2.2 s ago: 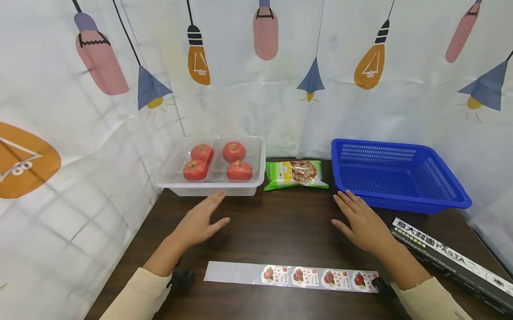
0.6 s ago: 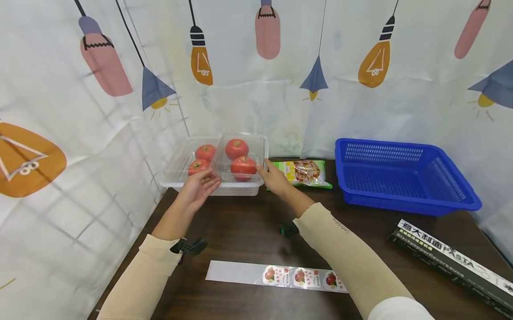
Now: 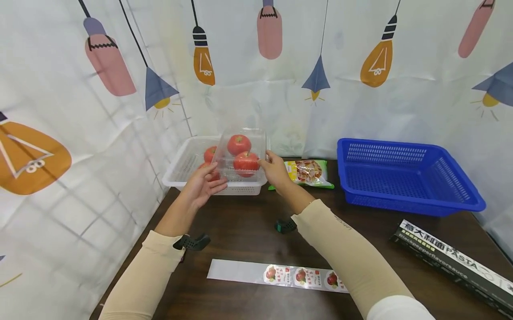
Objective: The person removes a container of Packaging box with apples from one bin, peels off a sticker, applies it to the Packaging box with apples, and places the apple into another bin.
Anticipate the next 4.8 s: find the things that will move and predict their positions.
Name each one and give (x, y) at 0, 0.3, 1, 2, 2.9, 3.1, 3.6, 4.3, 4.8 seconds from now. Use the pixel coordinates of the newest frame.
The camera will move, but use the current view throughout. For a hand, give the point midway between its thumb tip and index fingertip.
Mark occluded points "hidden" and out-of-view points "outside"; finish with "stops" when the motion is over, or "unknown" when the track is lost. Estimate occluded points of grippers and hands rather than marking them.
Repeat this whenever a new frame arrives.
clear plastic box with two apples: (241, 153) (241, 148) (250, 151) (266, 174) (291, 211) (294, 211) (301, 210) stops
left hand: (206, 163) (210, 159) (218, 163) (221, 177) (240, 196) (243, 193) (250, 194) (259, 195) (261, 197)
right hand: (253, 154) (256, 150) (267, 154) (302, 147) (323, 200) (327, 203) (335, 212) (335, 217) (334, 219)

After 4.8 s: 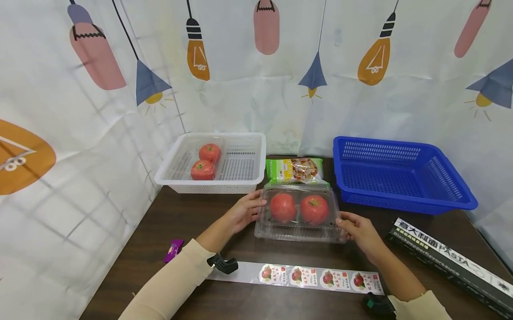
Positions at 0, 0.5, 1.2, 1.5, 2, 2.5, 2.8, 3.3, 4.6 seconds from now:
white strip of sticker backing paper: (292, 276) (292, 276) (292, 276) (292, 275) (293, 267) (297, 276) (295, 275) (297, 265) (292, 264)
apple label sticker: (273, 274) (273, 274) (273, 274) (273, 274) (275, 264) (277, 274) (276, 272) (289, 262) (297, 262)
left hand: (257, 196) (258, 199) (242, 255) (246, 269) (245, 263) (251, 272) (253, 270) (270, 254) (265, 256)
right hand: (331, 218) (331, 220) (346, 266) (353, 271) (354, 270) (355, 273) (353, 276) (301, 263) (290, 266)

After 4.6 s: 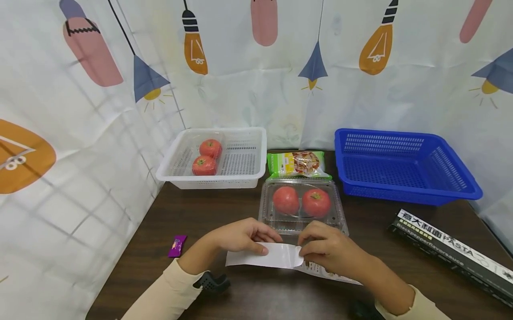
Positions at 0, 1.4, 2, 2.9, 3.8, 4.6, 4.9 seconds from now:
white strip of sticker backing paper: (295, 259) (302, 273) stops
apple label sticker: (300, 256) (318, 226) (311, 208) (303, 200) (302, 202) stops
left hand: (267, 251) (248, 242) (257, 200) (258, 203) stops
right hand: (293, 260) (311, 221) (300, 206) (291, 200) (290, 202) (287, 198) (288, 192)

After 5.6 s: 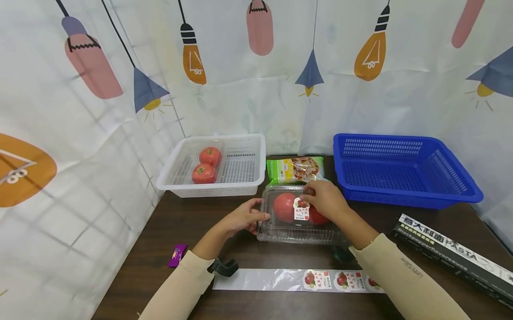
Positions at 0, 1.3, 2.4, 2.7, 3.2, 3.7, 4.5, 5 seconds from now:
apple label sticker: (301, 209) (302, 208) (303, 210) (303, 211) (301, 211) (304, 208) (302, 206) (303, 199)
left hand: (259, 211) (259, 209) (262, 193) (256, 199) (249, 203) (256, 209) (264, 221) (266, 219)
right hand: (296, 197) (298, 209) (339, 256) (339, 249) (340, 235) (333, 228) (319, 217) (320, 206)

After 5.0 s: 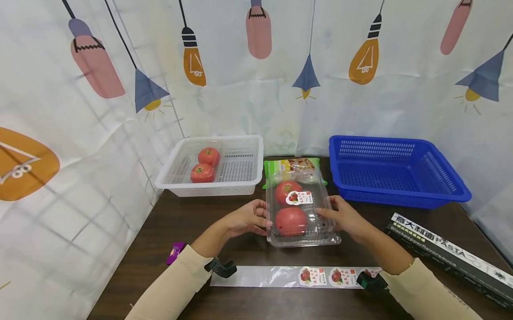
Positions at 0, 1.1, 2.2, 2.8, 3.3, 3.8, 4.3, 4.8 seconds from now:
clear plastic box with two apples: (301, 208) (354, 169) (414, 152) hidden hidden (413, 168) stops
apple label sticker: (299, 197) (350, 156) (412, 140) hidden hidden (410, 163) stops
left hand: (263, 217) (309, 185) (333, 179) (333, 180) (333, 180) (331, 180) (313, 172) (256, 155)
right hand: (315, 205) (371, 164) (433, 143) unknown

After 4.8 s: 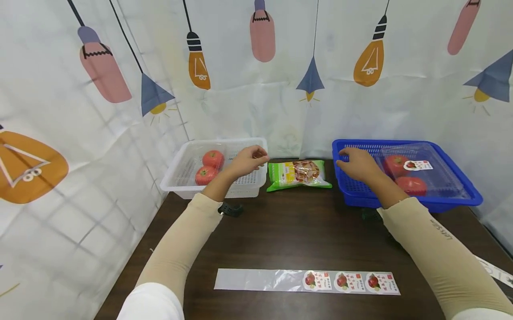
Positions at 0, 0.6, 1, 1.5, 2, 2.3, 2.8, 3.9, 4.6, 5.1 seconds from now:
clear plastic box with two apples: (201, 164) (201, 164) (201, 165) (209, 164) (213, 163) (214, 162) (219, 152) (249, 176) (271, 210) (281, 227)
left hand: (261, 158) (199, 150) (180, 155) (184, 152) (189, 154) (190, 153) (193, 143) (208, 145) (227, 185) (240, 211)
right hand: (332, 158) (271, 169) (241, 178) (232, 177) (221, 174) (221, 174) (232, 161) (272, 179) (298, 189) (307, 199)

